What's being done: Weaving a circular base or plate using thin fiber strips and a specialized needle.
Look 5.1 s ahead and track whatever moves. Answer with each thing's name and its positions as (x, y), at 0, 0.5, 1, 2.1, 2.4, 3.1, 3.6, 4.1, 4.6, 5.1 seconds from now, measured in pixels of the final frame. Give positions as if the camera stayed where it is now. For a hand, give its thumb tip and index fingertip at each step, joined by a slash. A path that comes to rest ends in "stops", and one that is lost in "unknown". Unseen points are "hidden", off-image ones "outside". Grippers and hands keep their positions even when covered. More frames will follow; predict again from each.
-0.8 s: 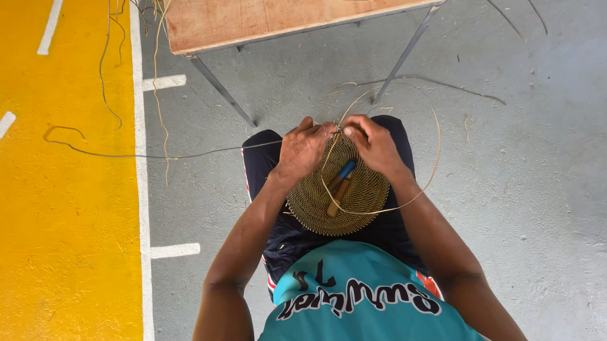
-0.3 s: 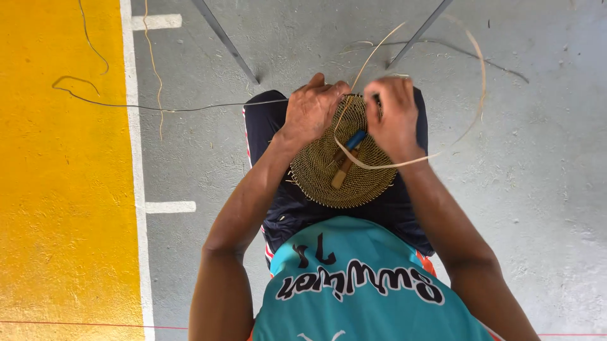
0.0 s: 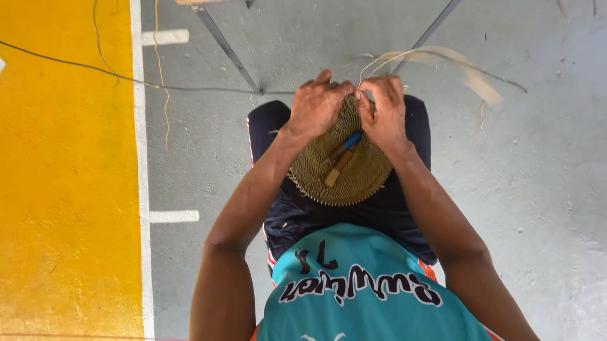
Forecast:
pale fiber strip: (432, 51) (409, 26) (375, 31) (380, 187) (395, 159) (406, 141) (402, 148) (403, 137) (397, 117) (426, 122)
long dark fiber strip: (152, 85) (182, 107) (150, 115) (170, 147) (155, 132) (160, 136) (162, 143) (159, 149) (159, 137) (161, 131)
left hand: (342, 95)/(347, 89) (341, 93)/(351, 84) (335, 89)/(344, 76) (329, 100)/(326, 74) (328, 106)/(330, 92) (337, 108)/(338, 98) (338, 111)/(343, 101) (337, 105)/(337, 98) stops
right hand: (356, 94)/(360, 89) (358, 90)/(360, 83) (341, 128)/(338, 128) (365, 104)/(365, 98) (347, 90)/(347, 88) (358, 87)/(357, 88) (353, 93)/(355, 93) stops

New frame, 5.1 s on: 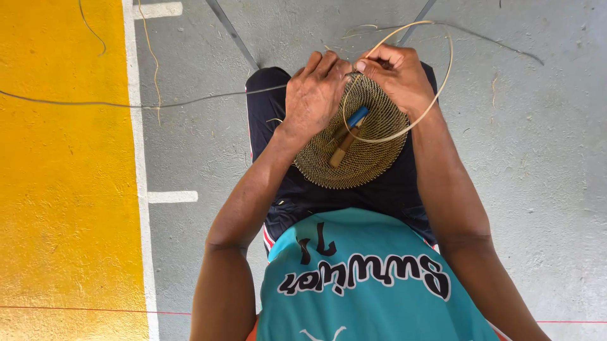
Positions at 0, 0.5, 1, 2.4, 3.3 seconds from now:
pale fiber strip: (438, 95) (427, 85) (399, 97) (419, 134) (444, 68)
long dark fiber strip: (156, 106) (162, 107) (154, 102) (152, 121) (149, 169)
left hand: (344, 77)/(344, 68) (345, 71)/(344, 63) (347, 75)/(345, 64) (346, 82)/(345, 74) (352, 114)/(354, 96)
right hand: (358, 66)/(357, 63) (356, 60)/(357, 62) (356, 64)/(361, 65) (351, 99)/(350, 92) (367, 104)/(365, 109)

